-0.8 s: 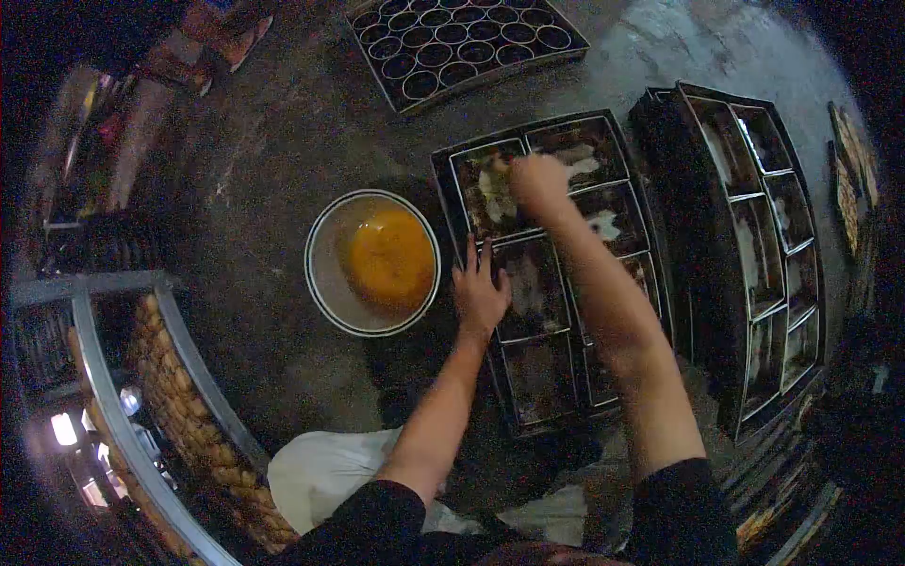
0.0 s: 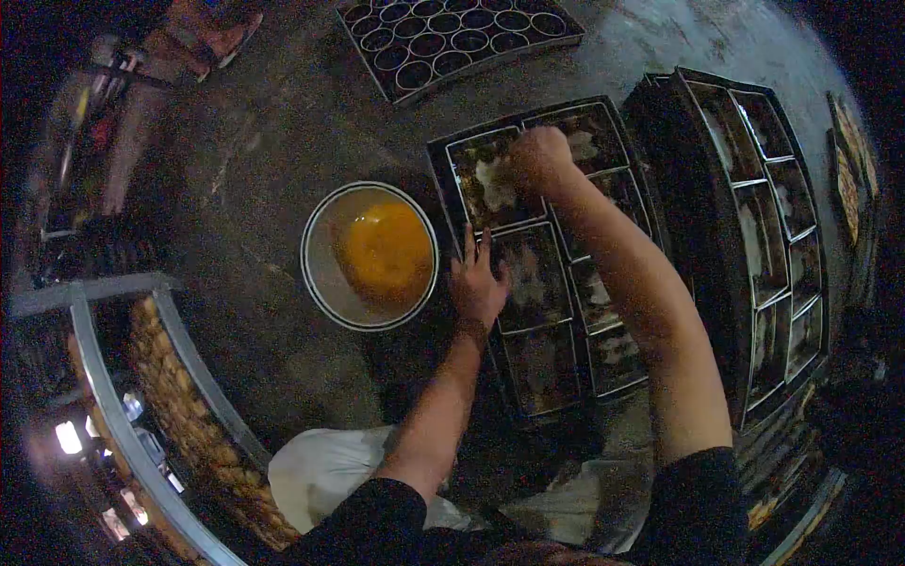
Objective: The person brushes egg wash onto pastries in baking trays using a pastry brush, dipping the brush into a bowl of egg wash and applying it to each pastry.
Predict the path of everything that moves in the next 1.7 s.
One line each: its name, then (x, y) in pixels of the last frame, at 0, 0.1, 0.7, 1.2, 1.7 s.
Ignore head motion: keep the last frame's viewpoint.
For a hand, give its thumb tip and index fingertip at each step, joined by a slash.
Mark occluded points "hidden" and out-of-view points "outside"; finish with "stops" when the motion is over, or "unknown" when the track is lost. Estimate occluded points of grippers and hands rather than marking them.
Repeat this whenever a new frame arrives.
small pastry brush: (509, 156) (503, 145) (507, 182) (498, 192) (480, 200)
right hand: (514, 165)/(528, 162) (512, 152)/(524, 151) (508, 178)/(516, 177) (500, 198)/(510, 193) (490, 192)/(500, 182)

